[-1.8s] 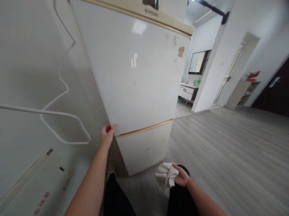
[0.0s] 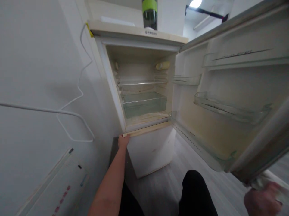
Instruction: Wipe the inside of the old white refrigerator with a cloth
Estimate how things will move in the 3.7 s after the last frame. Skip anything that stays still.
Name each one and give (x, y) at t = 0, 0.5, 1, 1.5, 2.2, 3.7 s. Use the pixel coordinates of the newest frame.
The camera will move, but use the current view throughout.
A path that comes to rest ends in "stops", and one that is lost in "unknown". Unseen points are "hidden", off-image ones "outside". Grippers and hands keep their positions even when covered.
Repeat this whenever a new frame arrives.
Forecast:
white cleaning cloth: (270, 183) (227, 181) (199, 179) stops

